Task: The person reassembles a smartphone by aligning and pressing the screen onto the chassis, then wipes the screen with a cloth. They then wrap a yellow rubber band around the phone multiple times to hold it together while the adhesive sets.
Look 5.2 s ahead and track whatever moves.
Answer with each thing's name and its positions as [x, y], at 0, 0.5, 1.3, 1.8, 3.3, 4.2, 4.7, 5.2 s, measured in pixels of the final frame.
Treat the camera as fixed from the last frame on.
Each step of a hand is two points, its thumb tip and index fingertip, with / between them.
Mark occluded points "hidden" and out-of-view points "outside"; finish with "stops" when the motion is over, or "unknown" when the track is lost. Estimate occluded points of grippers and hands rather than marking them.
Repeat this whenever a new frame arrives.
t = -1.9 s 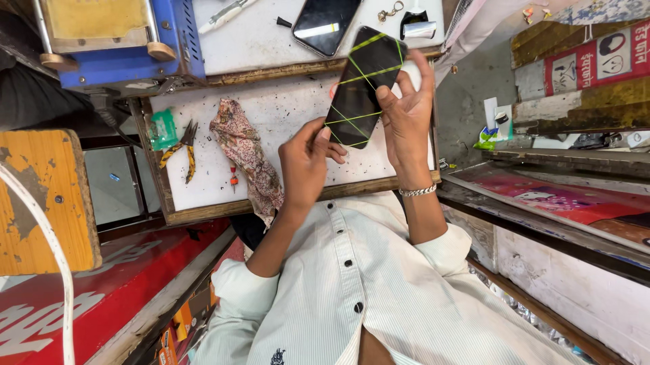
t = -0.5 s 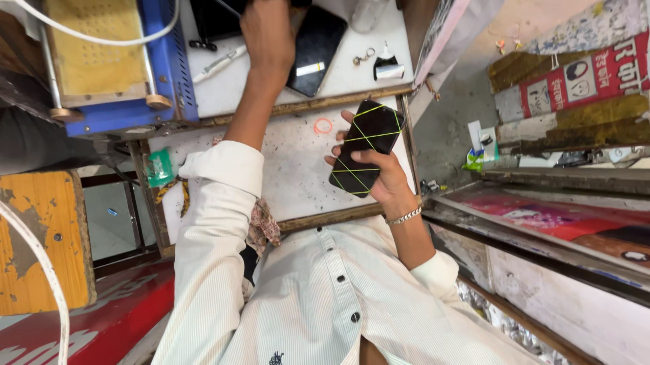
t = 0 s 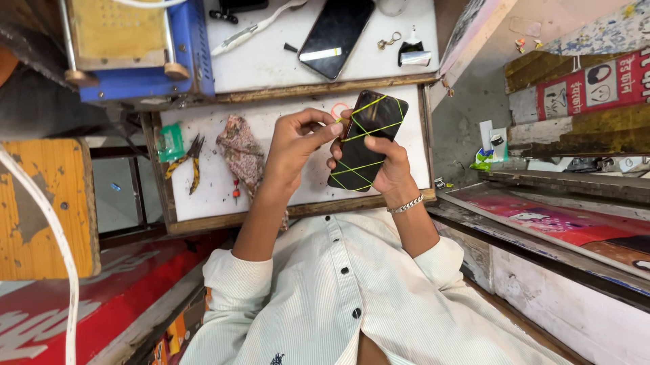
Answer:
black smartphone wrapped in yellow bands: [368, 140] [383, 151] [337, 152] [320, 179] [436, 58] [416, 57] [344, 115] [332, 127]
yellow rubber band: [338, 121] [323, 142] [311, 154] [315, 150] hidden [330, 103] [309, 108] [324, 119]
left hand: [333, 129]/[335, 130] [263, 145]/[267, 140] [333, 175]/[289, 116] [331, 167]/[299, 118] [312, 200]/[312, 208] [269, 116]/[271, 100] [337, 140]/[311, 72] [325, 131]/[325, 92]
right hand: [374, 140]/[347, 115] [386, 155]/[369, 124] [338, 158]/[341, 119] [320, 187]/[317, 158] [446, 47]/[445, 23] [421, 66]/[450, 36] [347, 121]/[360, 67] [336, 134]/[339, 86]

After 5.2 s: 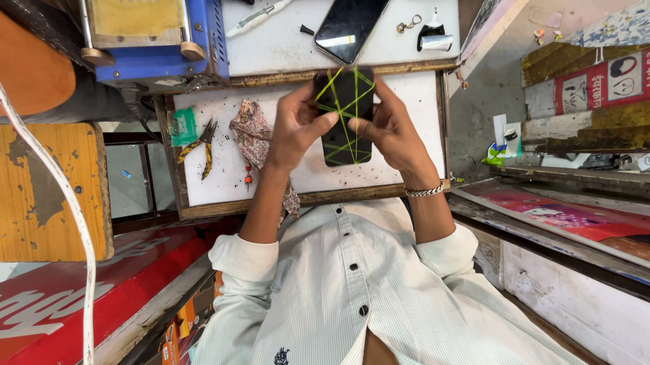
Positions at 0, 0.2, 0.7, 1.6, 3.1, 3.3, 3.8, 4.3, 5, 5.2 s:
black smartphone wrapped in yellow bands: [345, 116] [351, 104] [332, 101] [362, 95] [366, 105] [363, 104] [365, 104] [333, 142] [327, 158] [334, 148]
left hand: [338, 119]/[339, 80] [335, 124]/[324, 95] [324, 122]/[317, 108] [316, 131]/[325, 139] [349, 166]/[331, 137] [347, 163]/[328, 135] [355, 165]/[329, 138] [309, 70]/[323, 92] [320, 85]/[320, 112] [331, 109]/[319, 95]
right hand: [348, 122]/[353, 73] [351, 112]/[362, 66] [340, 116]/[346, 93] [376, 89]/[384, 74] [387, 81]/[352, 71] [384, 78]/[347, 70] [396, 75]/[347, 69] [342, 139]/[317, 128] [333, 149]/[310, 151] [348, 126]/[328, 131]

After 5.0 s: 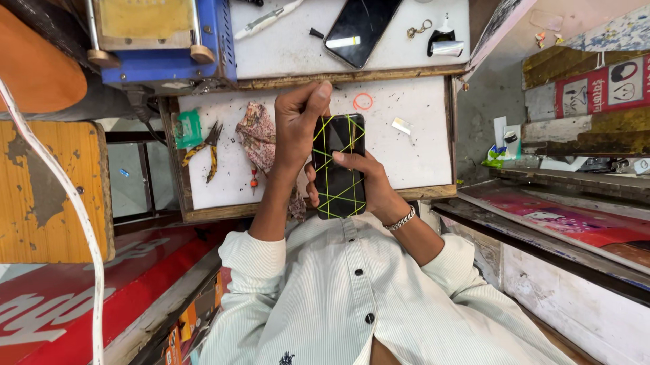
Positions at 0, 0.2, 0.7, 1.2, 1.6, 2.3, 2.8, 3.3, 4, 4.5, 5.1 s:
black smartphone wrapped in yellow bands: [340, 165] [343, 152] [344, 145] [346, 142] [350, 147] stops
pink floral cloth: [259, 145] [259, 145] [259, 145] [259, 145] [262, 148] [293, 166] [330, 173] [314, 168] [321, 165] [325, 162] [327, 160]
clear spray bottle: hidden outside outside outside outside hidden hidden hidden [348, 174] [351, 174] [353, 172]
left hand: [326, 87]/[325, 114] [337, 111]/[324, 96] [326, 185]/[330, 128] [333, 183]/[335, 135] [284, 148]/[266, 138] [297, 148]/[292, 139] [315, 172]/[326, 149] [309, 150]/[308, 141] [309, 148]/[319, 143] [312, 147]/[321, 139] [314, 147]/[323, 141]
right hand: [339, 152]/[315, 153] [353, 129]/[332, 133] [400, 138]/[391, 134] [395, 133]/[401, 124] [401, 128]/[406, 120] [396, 136]/[395, 126] [410, 84]/[418, 65] unknown

